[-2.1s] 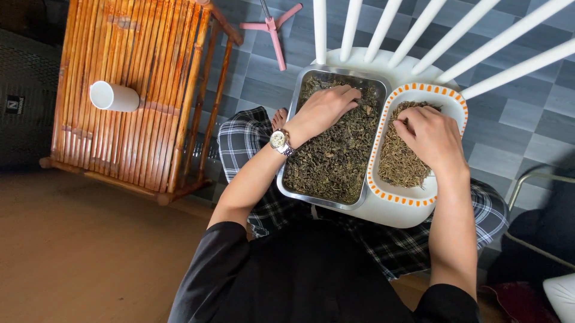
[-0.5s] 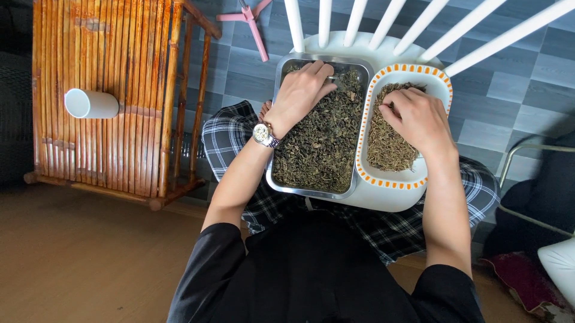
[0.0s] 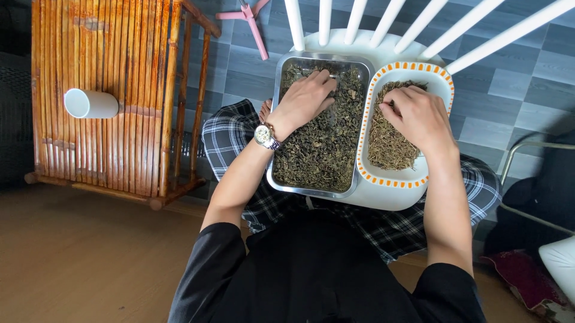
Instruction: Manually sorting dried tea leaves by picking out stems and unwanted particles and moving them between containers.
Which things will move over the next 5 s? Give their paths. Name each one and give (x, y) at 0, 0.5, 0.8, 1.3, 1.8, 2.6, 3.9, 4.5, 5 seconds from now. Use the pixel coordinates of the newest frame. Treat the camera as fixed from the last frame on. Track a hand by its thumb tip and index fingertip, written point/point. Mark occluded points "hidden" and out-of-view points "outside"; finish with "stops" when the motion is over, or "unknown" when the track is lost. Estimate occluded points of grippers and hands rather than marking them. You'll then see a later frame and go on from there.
thin dried tea stem: hidden hidden hidden hidden (362, 112) (371, 128) hidden hidden hidden
left hand: (330, 98)/(331, 90) (339, 102)/(340, 98) (341, 99)/(342, 98) (346, 98)/(344, 102) (356, 110)/(355, 108) (324, 155)/(346, 88) (356, 99)/(345, 94) (359, 99)/(348, 95) (348, 94)/(344, 93)
right hand: (385, 100)/(390, 103) (385, 99)/(390, 102) (385, 98)/(390, 102) (373, 107)/(377, 108) (364, 112)/(368, 113) (375, 126)/(380, 117) (316, 176)/(318, 148) (304, 186)/(291, 158) (334, 157)/(315, 145)

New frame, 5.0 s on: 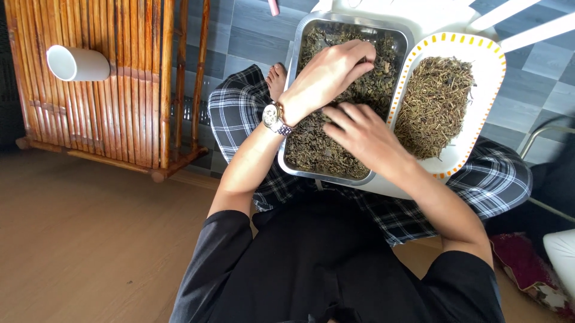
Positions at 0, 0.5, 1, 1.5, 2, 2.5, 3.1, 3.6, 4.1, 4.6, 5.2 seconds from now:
left hand: (369, 64)/(365, 62) (354, 59)/(370, 51) (367, 58)/(372, 51) (368, 60)/(372, 53) (368, 61)/(372, 55) (368, 62)/(370, 58) (367, 63)/(368, 58) (364, 60)/(366, 55) stops
right hand: (347, 136)/(327, 122) (362, 101)/(356, 93) (344, 123)/(338, 114) (345, 124)/(341, 118) (339, 128)/(339, 125) (340, 123)/(343, 127) (377, 109)/(381, 113) (401, 92)/(409, 95) (346, 129)/(353, 94) (354, 112)/(351, 100) (374, 99)/(373, 99)

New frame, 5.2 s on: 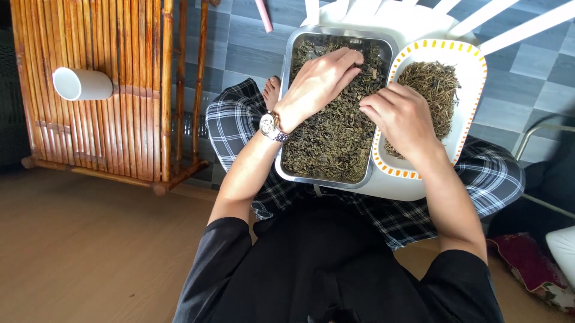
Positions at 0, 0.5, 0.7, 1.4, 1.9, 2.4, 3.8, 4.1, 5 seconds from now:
left hand: (353, 68)/(355, 61) (350, 67)/(353, 62) (352, 67)/(355, 62) (349, 66)/(369, 38) (342, 62)/(355, 30) (353, 63)/(351, 63) (358, 69)/(360, 69) stops
right hand: (366, 105)/(365, 104) (358, 114)/(342, 106) (356, 118)/(344, 108) (350, 117)/(345, 114) (354, 110)/(348, 105) (357, 147)/(361, 96) (363, 166)/(328, 143) (357, 154)/(329, 141) (339, 142)/(327, 123)

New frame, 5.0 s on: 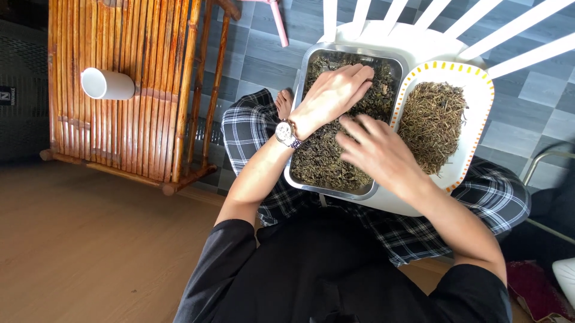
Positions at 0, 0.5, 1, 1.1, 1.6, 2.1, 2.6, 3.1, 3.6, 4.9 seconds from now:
left hand: (367, 81)/(367, 80) (366, 82)/(369, 80) (365, 82)/(365, 82) (365, 82)/(365, 82) (358, 73)/(357, 71) (359, 71)/(356, 67) (358, 72)/(356, 68) (357, 73)/(355, 69) (357, 72)/(355, 70) (360, 75)/(358, 71)
right hand: (346, 151)/(335, 131) (328, 182)/(301, 174) (334, 173)/(315, 165) (333, 171)/(318, 163) (347, 150)/(332, 128) (345, 162)/(326, 125) (350, 142)/(331, 128) (356, 123)/(350, 121) (343, 138)/(343, 132) (355, 133)/(357, 130)

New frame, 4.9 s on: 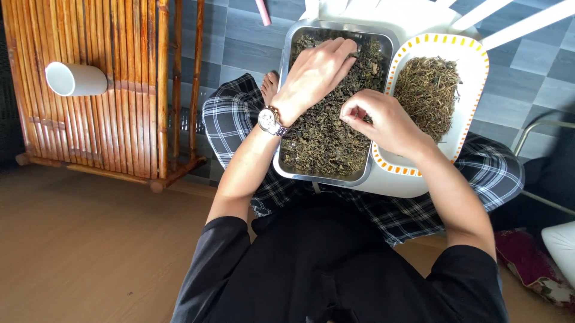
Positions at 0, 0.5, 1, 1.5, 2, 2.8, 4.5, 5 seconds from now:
left hand: (350, 56)/(347, 52) (346, 59)/(345, 55) (342, 98)/(337, 99) (346, 72)/(342, 70) (345, 74)/(346, 72) (350, 66)/(351, 63) (410, 55)/(408, 52) unknown
right hand: (345, 118)/(347, 115) (409, 107)/(411, 99) (384, 110)/(387, 108) (343, 121)/(341, 117) (338, 124)/(343, 126) (314, 149)/(315, 114) unknown

